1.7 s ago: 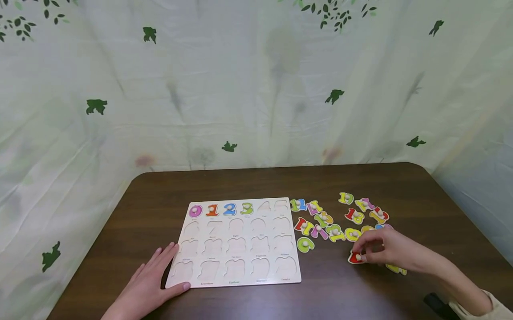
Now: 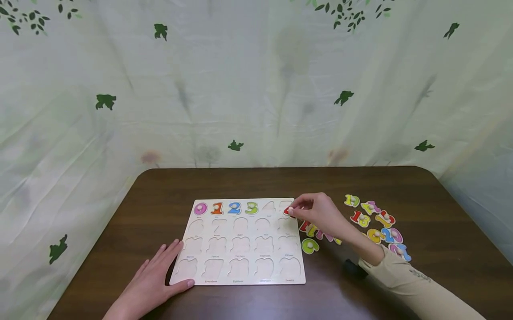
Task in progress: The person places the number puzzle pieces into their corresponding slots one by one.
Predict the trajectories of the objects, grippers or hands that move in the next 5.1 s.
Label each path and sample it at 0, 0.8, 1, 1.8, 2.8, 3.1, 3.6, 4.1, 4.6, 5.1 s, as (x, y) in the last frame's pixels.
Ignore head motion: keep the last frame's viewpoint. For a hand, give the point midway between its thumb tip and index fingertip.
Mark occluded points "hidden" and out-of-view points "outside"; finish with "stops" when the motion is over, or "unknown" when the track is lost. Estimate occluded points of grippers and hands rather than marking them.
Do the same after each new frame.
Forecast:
red number 4 puzzle piece: (289, 212) (267, 209) stops
right hand: (283, 212) (260, 208) (260, 208) (266, 200) (326, 200) (350, 199) (380, 216) (387, 237) (382, 239) (381, 238)

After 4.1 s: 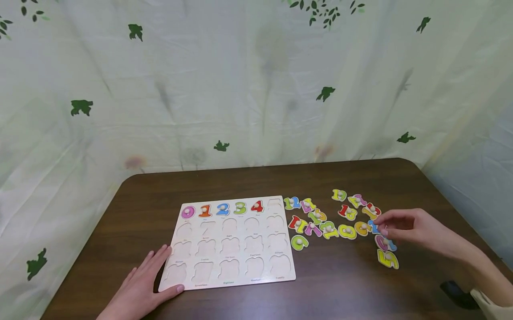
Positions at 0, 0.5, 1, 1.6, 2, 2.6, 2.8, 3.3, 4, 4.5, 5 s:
yellow number 5 puzzle piece: (387, 259) (387, 259) (387, 259) (387, 259) (387, 259) (383, 255) (375, 248) (345, 228) (304, 206) (285, 197) (275, 204)
right hand: (372, 228) (367, 231) (367, 230) (379, 248) (380, 258) (376, 255) (369, 248) (339, 228) (297, 207) (278, 198) (268, 203)

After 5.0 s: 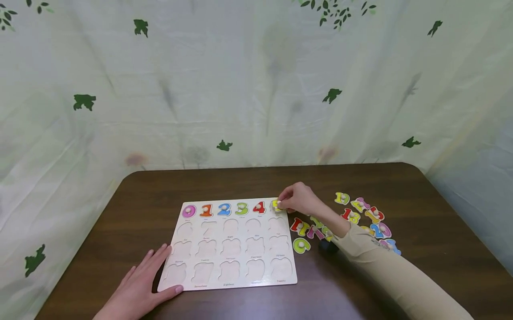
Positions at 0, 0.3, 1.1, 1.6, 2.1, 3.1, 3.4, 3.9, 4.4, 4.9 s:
right hand: (270, 205) (268, 205) (269, 206) (274, 197) (288, 198) (298, 242) (295, 246) stops

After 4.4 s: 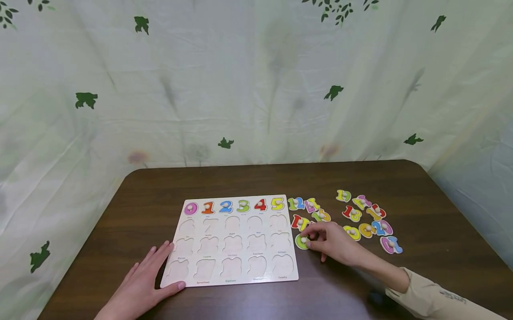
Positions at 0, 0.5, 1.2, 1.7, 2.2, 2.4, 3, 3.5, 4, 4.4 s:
green number 6 puzzle piece: (302, 242) (303, 242) (293, 228) (273, 220) (251, 211) (242, 209) (214, 209) (193, 218) (186, 228) (186, 227)
right hand: (296, 242) (295, 243) (286, 230) (266, 222) (243, 212) (235, 211) (207, 211) (187, 219) (179, 228) (178, 229)

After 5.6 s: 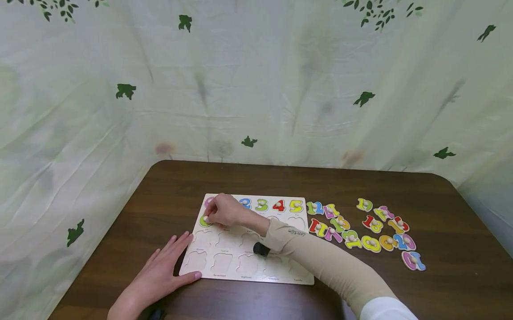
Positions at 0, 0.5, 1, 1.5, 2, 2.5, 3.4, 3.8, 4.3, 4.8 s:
right hand: (199, 220) (199, 221) (199, 221) (199, 219) (200, 220) (203, 211) (199, 219) (208, 200) (225, 202) (256, 216)

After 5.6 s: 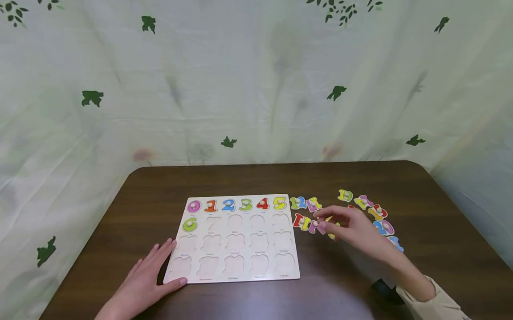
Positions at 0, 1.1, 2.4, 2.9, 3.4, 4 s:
pink number 7 puzzle piece: (317, 227) (317, 226) (289, 218) (257, 214) (229, 216) (213, 222)
right hand: (310, 222) (310, 225) (283, 218) (252, 214) (223, 216) (207, 222)

